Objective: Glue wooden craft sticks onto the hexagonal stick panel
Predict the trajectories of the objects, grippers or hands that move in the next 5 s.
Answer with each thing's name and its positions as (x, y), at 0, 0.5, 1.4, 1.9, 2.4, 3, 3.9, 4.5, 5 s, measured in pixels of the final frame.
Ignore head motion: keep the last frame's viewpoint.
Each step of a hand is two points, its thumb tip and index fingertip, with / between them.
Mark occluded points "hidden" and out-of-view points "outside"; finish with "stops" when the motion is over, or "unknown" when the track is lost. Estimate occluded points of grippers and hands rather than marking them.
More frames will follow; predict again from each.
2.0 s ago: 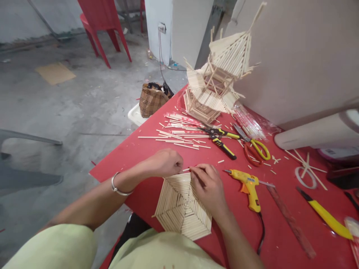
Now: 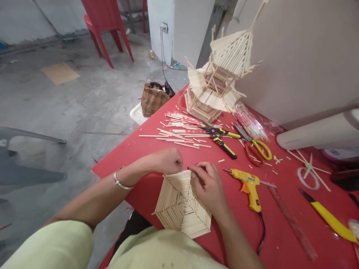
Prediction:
left hand: (175, 169)/(177, 174) (168, 169)/(164, 172) stops

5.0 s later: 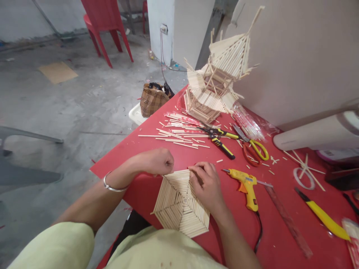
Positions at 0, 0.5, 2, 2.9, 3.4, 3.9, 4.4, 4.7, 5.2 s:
right hand: (194, 173)/(189, 169) (194, 173)/(189, 169) (194, 173)/(188, 169) (198, 173)/(190, 165) (198, 174)/(188, 169) (197, 174)/(188, 169) (197, 174)/(188, 168) (196, 173)/(188, 167) (237, 165)/(234, 156)

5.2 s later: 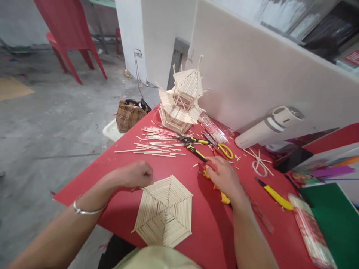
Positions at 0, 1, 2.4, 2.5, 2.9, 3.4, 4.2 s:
yellow hot glue gun: (218, 182) (199, 177) (207, 174) (213, 177) (215, 180) (219, 182) (219, 182)
wooden craft stick: hidden hidden hidden hidden (159, 181) (166, 164) (153, 153)
left hand: (145, 184)/(142, 188) (145, 186)/(143, 189) (147, 187)/(145, 189) (147, 186)/(146, 189) (149, 183)/(145, 185) (155, 163)/(152, 168) (140, 154)/(144, 155)
right hand: (209, 167)/(206, 161) (195, 188)/(200, 182) (203, 183)/(212, 187) (208, 185)/(215, 191) (214, 186)/(217, 191) (197, 176)/(196, 173) (177, 147)/(173, 148)

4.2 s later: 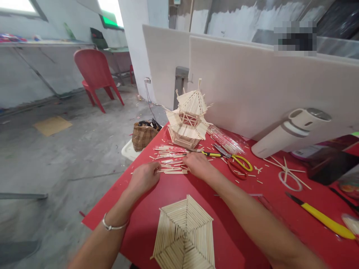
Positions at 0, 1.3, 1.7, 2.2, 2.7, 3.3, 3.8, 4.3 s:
long wooden craft stick: (175, 172) (179, 197) (176, 199) (174, 204) (175, 202) (184, 184) (175, 199) (174, 200)
left hand: (155, 172)/(159, 173) (162, 203)/(163, 208) (160, 205)/(162, 210) (155, 213)/(158, 217) (157, 209)/(162, 214) (175, 203)/(178, 203) (162, 200)/(165, 205) (158, 204)/(168, 206)
right hand: (189, 163)/(186, 164) (197, 191)/(194, 191) (190, 193)/(189, 192) (197, 200)/(192, 194) (196, 198)/(190, 193) (177, 198)/(170, 194) (189, 195)/(182, 194) (186, 195)/(184, 198)

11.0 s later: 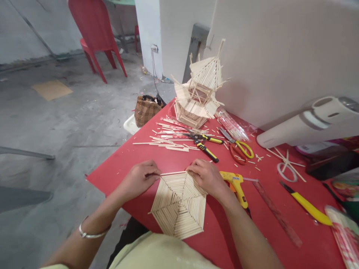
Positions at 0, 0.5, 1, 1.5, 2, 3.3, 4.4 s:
black and yellow cutting pliers: (200, 141) (200, 141) (200, 141) (199, 143) (205, 148) (189, 156) (190, 158)
long wooden craft stick: (173, 173) (188, 149) (188, 148) (190, 135) (185, 129) (185, 129) (192, 133)
left hand: (158, 173)/(161, 176) (185, 155)/(186, 159) (184, 152)/(188, 157) (178, 141)/(177, 146) (175, 138)/(174, 144) (174, 139)/(172, 147) (176, 143)/(173, 152)
right hand: (190, 170)/(187, 172) (195, 155)/(190, 155) (195, 153)/(189, 153) (203, 153)/(208, 136) (208, 153)/(209, 152) (192, 172)/(187, 152) (192, 176)/(189, 159)

